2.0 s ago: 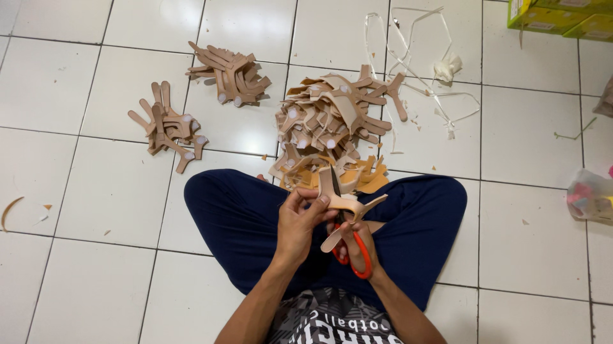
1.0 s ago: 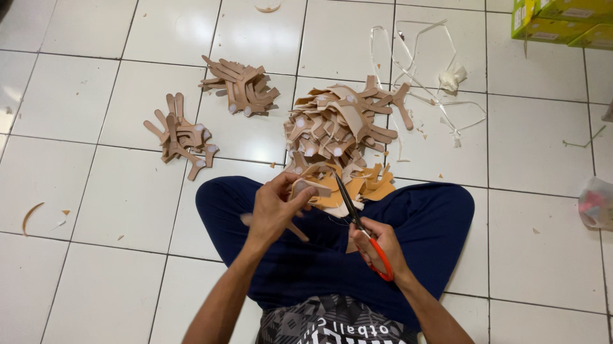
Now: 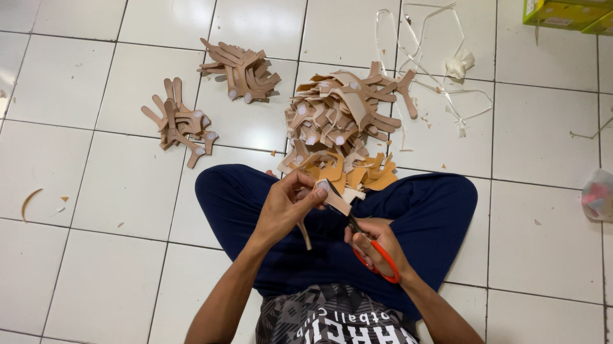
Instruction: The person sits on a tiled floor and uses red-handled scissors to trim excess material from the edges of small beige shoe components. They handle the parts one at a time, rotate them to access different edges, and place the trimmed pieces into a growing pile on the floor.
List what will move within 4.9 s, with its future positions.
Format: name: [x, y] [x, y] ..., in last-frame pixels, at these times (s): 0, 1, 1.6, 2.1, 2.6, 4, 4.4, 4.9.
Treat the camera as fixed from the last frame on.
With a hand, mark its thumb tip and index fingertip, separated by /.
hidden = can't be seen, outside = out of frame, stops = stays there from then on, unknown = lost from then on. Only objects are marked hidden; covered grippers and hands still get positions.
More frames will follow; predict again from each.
red-handled scissors: [360, 234] [380, 209] [402, 159] [409, 154] [415, 155] [380, 214] [396, 188] [352, 225]
beige branched sandal strap: [308, 199] [177, 112] stops
beige sandal strap with orange backing: [351, 98] [351, 98] [351, 98] [371, 85] [377, 114] [327, 209] [345, 196] [324, 190]
left hand: [321, 192]/[319, 190] [199, 173]/[182, 158] [219, 131]/[216, 122] [374, 104]/[383, 94] [367, 123]/[362, 119] [317, 191]/[315, 185] [316, 202]/[314, 188] [308, 190]/[308, 180]
right hand: [358, 237]/[351, 245] [381, 203]/[369, 214] [414, 146]/[391, 157] [421, 144]/[397, 151] [427, 146]/[405, 150] [375, 210]/[365, 212] [371, 187]/[379, 177] [336, 235]/[355, 213]

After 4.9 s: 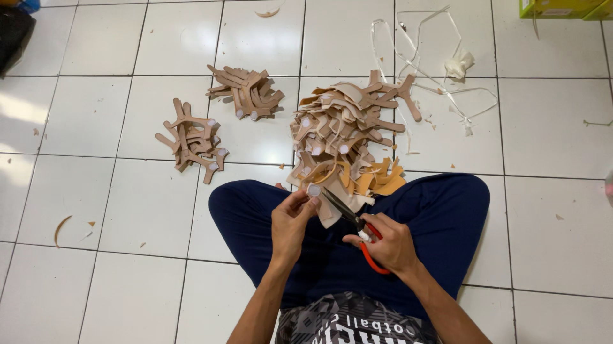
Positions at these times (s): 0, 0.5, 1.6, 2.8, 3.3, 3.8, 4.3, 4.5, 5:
red-handled scissors: [361, 230] [371, 230] [374, 209] [368, 230] [371, 199] [364, 206] [367, 213] [365, 209] [365, 218]
beige sandal strap with orange backing: [330, 198] [335, 190] [330, 189] [312, 183] [340, 194] [315, 213] [327, 209] [329, 216] [343, 206]
left hand: [315, 199]/[315, 189] [322, 203]/[318, 190] [332, 199]/[333, 200] [316, 197]/[317, 199] [347, 216]/[346, 219] [349, 235]/[347, 236] [341, 244]/[340, 245] [329, 226]/[327, 235] [340, 206]/[337, 194]
right hand: [346, 242]/[363, 218] [352, 230]/[356, 214] [357, 209]/[362, 200] [360, 225]/[354, 231] [353, 199]/[357, 187] [346, 213]/[345, 199] [346, 230]/[345, 210] [343, 217]/[348, 203] [343, 214]/[352, 206]

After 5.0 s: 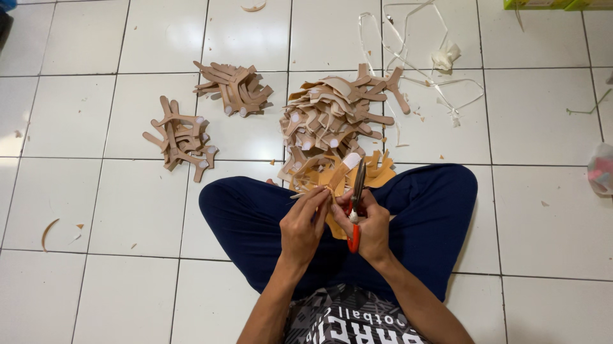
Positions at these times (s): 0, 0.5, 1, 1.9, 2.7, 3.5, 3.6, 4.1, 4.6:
red-handled scissors: [355, 210] [360, 214] [348, 238] [377, 206] [384, 187] [382, 191] [382, 190] [387, 205] [272, 122]
beige sandal strap with orange backing: [333, 199] [314, 210] [312, 212] [320, 204] [335, 179] [334, 182] [335, 182] [347, 164] [212, 200]
left hand: [330, 199]/[326, 187] [304, 187]/[303, 184] [303, 190]/[302, 185] [304, 179]/[304, 174] [391, 178]/[376, 177] [386, 191]/[370, 186] [394, 196]/[379, 187] [351, 208]/[352, 204] [241, 193]/[241, 186]
right hand: [333, 206]/[342, 199] [345, 221]/[345, 211] [355, 228]/[340, 250] [353, 215]/[359, 201] [364, 186]/[369, 179] [361, 188]/[367, 183] [361, 187]/[366, 182] [366, 197]/[374, 190] [266, 110]/[261, 129]

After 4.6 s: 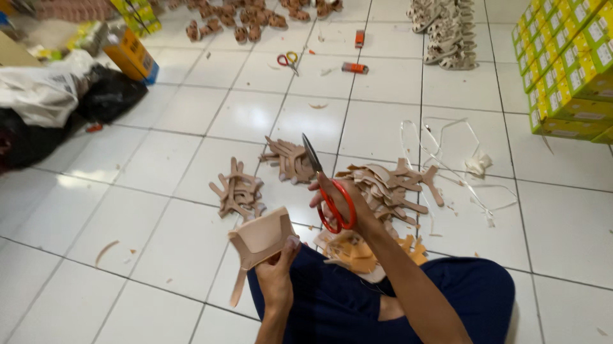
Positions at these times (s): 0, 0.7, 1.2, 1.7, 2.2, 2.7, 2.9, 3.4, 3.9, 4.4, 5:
red-handled scissors: [327, 187] [377, 284] [378, 290] [372, 278] [377, 290] [378, 290] [380, 295] [374, 303] [374, 298] [375, 300] [375, 304]
beige sandal strap with orange backing: [262, 244] [312, 216] [315, 220] [329, 236] [323, 221] [331, 225] [343, 224] [346, 227] [355, 237] stops
left hand: [287, 242]/[287, 237] [332, 226]/[334, 221] [339, 234]/[340, 231] [349, 245]/[352, 243] [328, 235]/[334, 233] [336, 248]/[342, 250] [334, 240]/[334, 235] [332, 235]/[331, 221] [342, 246]/[340, 229] [343, 247]/[342, 232] [339, 245]/[342, 236]
right hand: [325, 177]/[315, 192] [376, 281]/[366, 288] [373, 287]/[365, 298] [374, 277]/[361, 287] [379, 286]/[362, 294] [378, 286]/[366, 298] [375, 289]/[373, 309] [370, 301]/[362, 309] [370, 297]/[361, 303] [368, 299]/[367, 313] [369, 303]/[365, 313]

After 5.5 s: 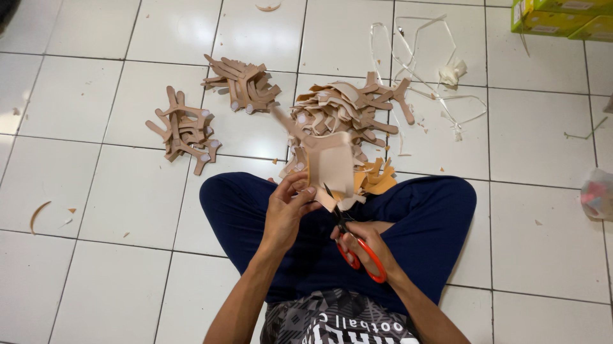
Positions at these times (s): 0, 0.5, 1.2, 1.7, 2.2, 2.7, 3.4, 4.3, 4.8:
red-handled scissors: [349, 236] [353, 231] [352, 231] [354, 240] [351, 236] [355, 221] [357, 232] [341, 200] [350, 200]
beige sandal strap with orange backing: [324, 166] [334, 174] [329, 175] [324, 183] [327, 188] [340, 199] [300, 197] [266, 169] [295, 166]
left hand: [312, 190]/[311, 176] [332, 198]/[322, 177] [330, 193]/[320, 171] [313, 183]/[309, 173] [316, 188]/[313, 182] [326, 197]/[330, 192] [311, 185]/[307, 186] [275, 175]/[267, 173] [306, 174]/[300, 170]
right hand: [346, 234]/[334, 240] [349, 229]/[340, 240] [349, 230]/[344, 242] [349, 235]/[340, 243] [349, 235]/[337, 235] [352, 219]/[345, 230] [352, 231]/[349, 244] [329, 200]/[331, 204] [337, 194]/[346, 211]

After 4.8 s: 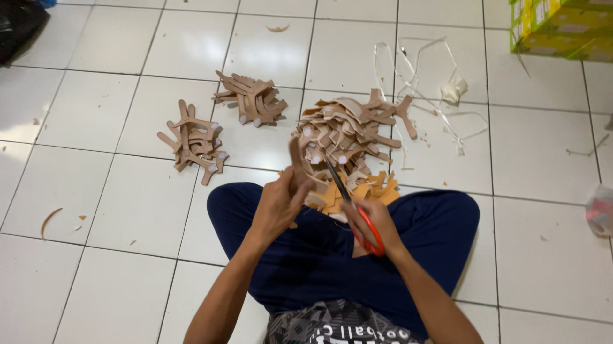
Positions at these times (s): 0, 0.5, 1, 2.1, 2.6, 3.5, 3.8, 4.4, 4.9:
red-handled scissors: [353, 210] [352, 225] [359, 246] [357, 255] [373, 237] [397, 186] [411, 176] [407, 169] [402, 181]
beige sandal strap with orange backing: [300, 177] [288, 180] [306, 190] [311, 216] [175, 207] [251, 107] stops
beige sandal strap with cream lining: hidden hidden hidden hidden hidden [351, 109] [351, 109] [364, 103] [336, 171]
left hand: [311, 184]/[305, 180] [292, 188]/[284, 175] [317, 201]/[307, 181] [318, 207]/[315, 196] [181, 194]/[139, 192] [293, 163]/[295, 158] [329, 134]/[331, 125] [374, 115]/[382, 105] [335, 154]/[330, 156]
right hand: [341, 204]/[350, 222] [340, 226]/[335, 226] [349, 252]/[346, 254] [350, 254]/[351, 267] [370, 230]/[361, 246] [400, 175]/[384, 187] [418, 165]/[397, 176] [412, 161]/[396, 172] [404, 170]/[390, 181]

